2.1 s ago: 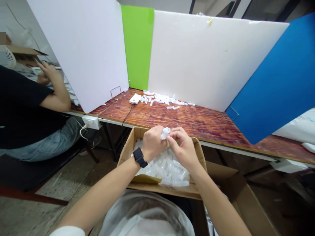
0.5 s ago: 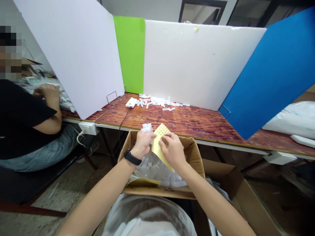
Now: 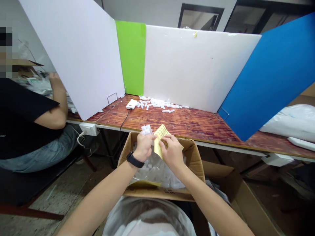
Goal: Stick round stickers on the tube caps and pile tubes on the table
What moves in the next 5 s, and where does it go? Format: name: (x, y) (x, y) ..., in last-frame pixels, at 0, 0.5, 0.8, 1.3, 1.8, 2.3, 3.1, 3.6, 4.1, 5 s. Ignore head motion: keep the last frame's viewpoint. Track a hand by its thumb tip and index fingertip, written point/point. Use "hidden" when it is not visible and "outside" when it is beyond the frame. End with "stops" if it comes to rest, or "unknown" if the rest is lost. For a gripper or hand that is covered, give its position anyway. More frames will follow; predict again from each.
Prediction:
yellow sheet of round stickers: (160, 138) (161, 135) (160, 134) (159, 133) (159, 132) (159, 131) (160, 138) (161, 139) (164, 135) (164, 126)
bunch of translucent capped tubes: (146, 130) (145, 132) (144, 131) (145, 130) (145, 128) (146, 128) (145, 126) (155, 129) (160, 132) (161, 131)
left hand: (157, 136)/(153, 132) (156, 137)/(152, 133) (156, 136)/(151, 133) (155, 134)/(151, 131) (155, 133)/(151, 130) (156, 132)/(151, 131) (154, 131)/(151, 129) (154, 131)/(156, 127) (160, 132)/(161, 131) (160, 134)/(160, 127)
right hand: (163, 141)/(160, 140) (162, 141)/(159, 141) (162, 139)/(157, 139) (161, 138)/(160, 137) (160, 136)/(159, 137) (160, 136)/(158, 136) (161, 135)/(161, 136) (165, 133)/(164, 136) stops

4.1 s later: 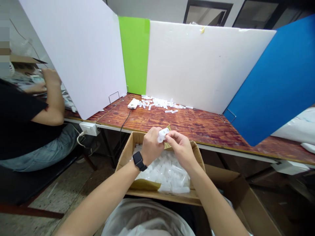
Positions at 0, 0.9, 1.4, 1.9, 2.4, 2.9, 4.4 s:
yellow sheet of round stickers: (167, 139) (168, 129) (169, 129) (167, 161) (164, 152) (162, 145) (162, 133)
bunch of translucent capped tubes: (163, 135) (164, 135) (164, 136) (168, 140) (179, 129) (163, 118) hidden
left hand: (162, 135)/(164, 134) (163, 137)/(163, 130) (165, 138)/(163, 131) (173, 144)/(170, 124) (162, 142)/(166, 138) (149, 136)/(151, 134) (149, 128)/(149, 127)
right hand: (167, 136)/(166, 139) (166, 137)/(166, 138) (166, 137)/(167, 139) (165, 140)/(166, 132) (184, 121)/(183, 129) (160, 116)/(163, 122) (152, 168)/(158, 165)

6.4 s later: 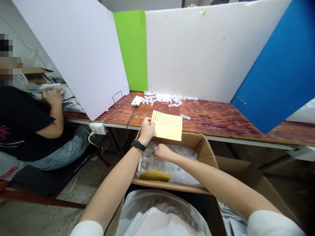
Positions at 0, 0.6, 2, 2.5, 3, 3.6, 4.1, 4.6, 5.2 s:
yellow sheet of round stickers: (167, 126) (172, 108) (172, 108) (172, 108) (172, 108) (172, 108) (172, 120) (172, 107) (178, 104)
bunch of translucent capped tubes: (156, 149) (156, 154) (169, 128) (182, 113) (178, 114) (172, 119) (159, 112) (158, 110) (168, 112)
single translucent capped tube: (186, 117) (186, 120) (174, 100) (173, 99) (173, 99) (173, 99) (173, 99) hidden hidden
left hand: (153, 122)/(153, 122) (182, 121)/(185, 121) (177, 101)/(177, 104) (185, 123)/(185, 110) (185, 116)/(184, 116) (179, 122)/(179, 122) (164, 118)/(163, 117) (168, 114)/(167, 110) (176, 116)/(173, 113)
right hand: (155, 155)/(153, 153) (157, 156)/(155, 155) (166, 134)/(162, 130) (177, 113)/(175, 109) (174, 114)/(173, 109) (174, 113)/(168, 110) (176, 129)/(173, 123) (184, 114)/(176, 109) (179, 109)/(176, 107)

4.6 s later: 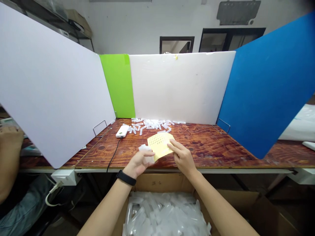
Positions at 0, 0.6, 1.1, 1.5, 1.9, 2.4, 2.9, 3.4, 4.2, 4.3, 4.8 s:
yellow sheet of round stickers: (160, 145) (166, 145) (168, 145) (165, 145) (165, 145) (166, 145) (173, 145) (174, 144) (169, 144) (170, 145) (179, 144)
bunch of translucent capped tubes: (145, 149) (155, 154) (160, 157) (159, 157) (159, 157) (159, 156) (160, 158) (161, 160) (157, 157) (154, 155) (155, 154)
left hand: (156, 154)/(156, 148) (166, 159)/(162, 155) (167, 160)/(165, 160) (167, 161)/(165, 159) (167, 160)/(163, 160) (165, 160)/(162, 160) (164, 159)/(163, 161) (166, 158)/(163, 163) (165, 160)/(163, 159) (164, 160)/(162, 157) (170, 162)/(167, 153)
right hand: (176, 151)/(166, 146) (169, 150)/(165, 146) (172, 149)/(168, 151) (172, 150)/(168, 151) (172, 150)/(170, 148) (171, 150)/(168, 153) (170, 155)/(169, 158) (169, 157)/(168, 159) (175, 148)/(177, 143) (179, 145)/(184, 137) (185, 143)/(184, 140)

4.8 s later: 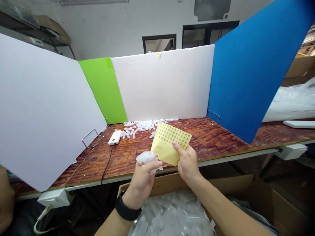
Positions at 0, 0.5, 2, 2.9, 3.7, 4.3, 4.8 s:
yellow sheet of round stickers: (170, 144) (155, 145) (161, 158) (161, 163) (160, 162) (160, 148) (163, 154)
bunch of translucent capped tubes: (147, 159) (138, 157) (143, 159) (143, 160) (142, 159) (156, 168) (160, 173)
left hand: (162, 164)/(158, 155) (153, 159)/(148, 150) (158, 165)/(153, 159) (157, 168)/(153, 160) (156, 167)/(152, 159) (158, 166)/(161, 166) (159, 175)/(156, 178)
right hand: (175, 142)/(175, 138) (161, 154)/(159, 145) (164, 153)/(162, 151) (163, 158)/(166, 157) (164, 155)/(166, 156) (165, 161)/(163, 166) (166, 167)/(163, 173)

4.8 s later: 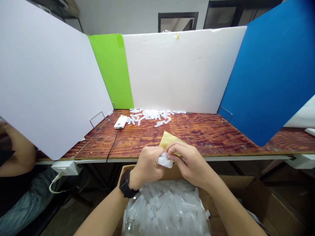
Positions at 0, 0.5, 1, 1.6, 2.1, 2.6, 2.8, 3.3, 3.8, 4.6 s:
yellow sheet of round stickers: (170, 142) (169, 141) (168, 142) (168, 140) (168, 141) (168, 141) (169, 142) (170, 144) (162, 140) (165, 143)
bunch of translucent capped tubes: (165, 161) (166, 160) (166, 161) (165, 159) (166, 160) (167, 162) (168, 163) (167, 165) (145, 142) (147, 143)
left hand: (164, 162)/(161, 164) (164, 161)/(160, 164) (163, 161)/(161, 163) (162, 160)/(160, 161) (163, 161)/(161, 161) (162, 162)/(164, 161) (164, 163)/(165, 162) (164, 164)/(163, 166) (159, 146)/(155, 140) (160, 151)/(157, 143)
right hand: (173, 155)/(170, 161) (172, 155)/(171, 160) (171, 154)/(167, 157) (172, 153)/(169, 158) (172, 154)/(169, 160) (170, 154)/(171, 161) (171, 155)/(170, 159) (166, 156)/(167, 159) (170, 142)/(165, 139) (169, 141)/(168, 142)

